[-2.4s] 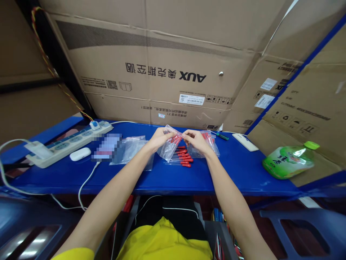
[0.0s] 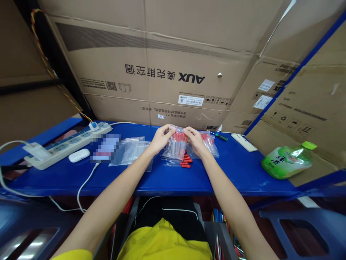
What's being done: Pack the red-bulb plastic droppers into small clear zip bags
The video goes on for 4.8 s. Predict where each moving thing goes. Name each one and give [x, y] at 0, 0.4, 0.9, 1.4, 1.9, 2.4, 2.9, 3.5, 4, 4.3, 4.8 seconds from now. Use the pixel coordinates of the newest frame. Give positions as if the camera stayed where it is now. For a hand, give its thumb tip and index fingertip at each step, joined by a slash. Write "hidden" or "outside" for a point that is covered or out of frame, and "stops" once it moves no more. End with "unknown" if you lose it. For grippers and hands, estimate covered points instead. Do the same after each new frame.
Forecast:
clear zip bag of droppers: [176, 144] [185, 141] [201, 137] [203, 144] [204, 144] [210, 145] stops
clear zip bag: hidden hidden [139, 152] [138, 151] [138, 150] [144, 141] [170, 128] [177, 128] [177, 136] [177, 135] [178, 128]
left hand: [178, 129]/[176, 133] [177, 130]/[178, 133] [146, 123]/[144, 125] [138, 133]/[133, 137] [140, 135]/[134, 138] [153, 127]/[152, 121] [176, 142]/[176, 136] [176, 135]/[175, 136] [176, 138]/[176, 138] [173, 133]/[174, 134] [179, 137]/[179, 138]
right hand: [182, 131]/[183, 134] [186, 129]/[187, 132] [203, 124]/[203, 125] [211, 134]/[215, 132] [213, 134]/[214, 133] [203, 127]/[199, 125] [176, 135]/[176, 136] [177, 134]/[177, 135] [177, 136]/[179, 138] [180, 136]/[181, 139] [181, 136]/[182, 133]

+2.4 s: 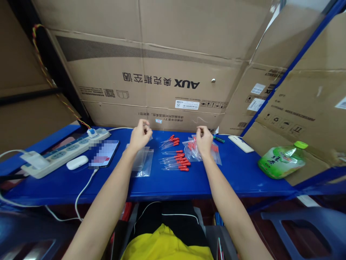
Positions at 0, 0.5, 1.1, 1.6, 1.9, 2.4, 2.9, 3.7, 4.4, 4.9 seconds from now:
clear zip bag: [142, 146] [167, 132] [174, 132] [174, 140] [174, 139] [175, 132] [171, 130] [166, 134] [160, 133] [163, 134]
left hand: [151, 131]/[150, 126] [174, 145]/[174, 140] [174, 139]/[173, 139] [174, 141]/[174, 142] [171, 137]/[171, 138] [177, 141]/[176, 142] [173, 134]/[173, 139] [166, 128]/[166, 136] [164, 127]/[171, 132] [168, 128]/[171, 137]
right hand: [199, 130]/[196, 129] [174, 139]/[174, 140] [175, 138]/[175, 139] [174, 140]/[176, 142] [177, 140]/[179, 142] [178, 140]/[180, 137] [177, 135]/[180, 134] [176, 138]/[174, 138] [171, 142]/[169, 141] [173, 143]/[171, 143]

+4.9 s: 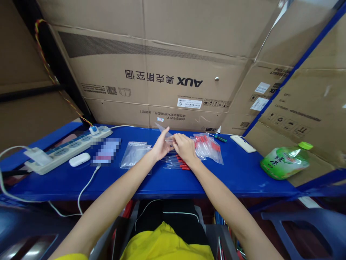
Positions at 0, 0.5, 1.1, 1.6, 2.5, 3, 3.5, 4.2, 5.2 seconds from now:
clear zip bag: [165, 132] [168, 129] [168, 130] [167, 132] [152, 132] [150, 131] [145, 130] [160, 131] [154, 134]
red-bulb plastic dropper: hidden hidden hidden hidden [172, 145] [172, 144] [171, 142] [163, 138] [156, 135]
left hand: [171, 127]/[173, 136] [177, 133]/[173, 132] [170, 128]/[173, 133] [173, 131]/[168, 128] [153, 125]/[154, 125] [147, 123]/[148, 125] [143, 124]/[146, 121] [164, 130]/[161, 125] [156, 130]/[158, 130]
right hand: [175, 141]/[173, 141] [177, 141]/[174, 140] [176, 142]/[173, 143] [174, 141]/[174, 140] [179, 143]/[178, 140] [180, 141]/[179, 140] [176, 139]/[175, 139] [169, 143]/[167, 142] [181, 141]/[180, 139]

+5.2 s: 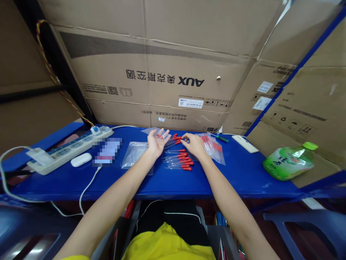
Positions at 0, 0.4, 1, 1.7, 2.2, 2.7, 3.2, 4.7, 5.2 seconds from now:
clear zip bag: [155, 134] [156, 133] [150, 130] [160, 133] [163, 133] [165, 133] [156, 132] [162, 132] [165, 132]
red-bulb plastic dropper: [173, 144] [172, 144] [173, 142] [167, 138] [168, 136] [168, 135] hidden hidden hidden
red-bulb plastic dropper: [176, 151] [176, 151] [176, 151] hidden hidden hidden [176, 151] [166, 136] [167, 135]
left hand: [157, 130]/[159, 130] [159, 130]/[159, 131] [150, 126]/[151, 125] [161, 130]/[161, 126] [165, 134]/[163, 127] [168, 136]/[167, 129] [159, 132]/[157, 130] [166, 133]/[166, 126] [167, 134]/[168, 127]
right hand: [182, 141]/[181, 139] [180, 145]/[177, 144] [179, 141]/[178, 141] [171, 141]/[172, 141] [174, 139]/[175, 137] [176, 138]/[177, 137] [184, 150]/[183, 152] [171, 141]/[173, 141] [172, 140]/[175, 139]

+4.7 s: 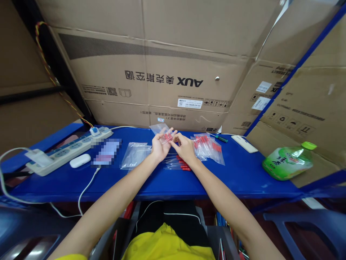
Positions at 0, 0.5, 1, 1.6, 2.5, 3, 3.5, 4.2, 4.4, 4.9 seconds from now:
clear zip bag: [162, 132] [164, 132] [150, 132] [149, 132] [158, 133] [160, 133] [159, 133] [164, 133] [166, 135] [166, 136]
red-bulb plastic dropper: [176, 155] [176, 155] [176, 155] [174, 141] [165, 141] [164, 138] [164, 139] [167, 139] stops
left hand: [165, 134]/[166, 127] [167, 135]/[168, 128] [153, 132]/[152, 131] [153, 131]/[151, 129] [161, 133]/[161, 128] [164, 133]/[163, 127] [163, 132]/[162, 128] [167, 135]/[168, 127] [168, 136]/[171, 130] [168, 135]/[170, 133]
right hand: [171, 142]/[172, 142] [171, 140]/[175, 140] [183, 150]/[181, 150] [183, 143]/[183, 143] [168, 145]/[167, 143] [169, 142]/[170, 141] [169, 144]/[167, 143] [170, 143]/[169, 137] [172, 142]/[170, 140] [171, 144]/[170, 142]

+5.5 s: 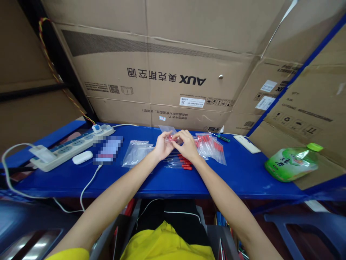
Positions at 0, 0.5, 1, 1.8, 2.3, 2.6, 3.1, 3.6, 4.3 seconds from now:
clear zip bag: [168, 134] [169, 133] [169, 134] [170, 134] [166, 135] [161, 131] [159, 130] [155, 129] [153, 129]
red-bulb plastic dropper: hidden hidden hidden hidden hidden [180, 163] [180, 161] [179, 149] [174, 139]
left hand: [171, 133]/[173, 132] [170, 137]/[173, 132] [170, 137]/[173, 133] [171, 138]/[174, 131] [167, 134]/[170, 132] [161, 131]/[161, 130] [158, 130]/[159, 128] [154, 129]/[154, 125] [152, 129]/[151, 126]
right hand: [173, 141]/[173, 141] [176, 140]/[176, 141] [172, 142]/[174, 141] [174, 141]/[175, 140] [175, 141]/[174, 141] [183, 144]/[184, 145] [190, 167]/[191, 157] [187, 151]/[188, 150] [181, 142]/[183, 142]

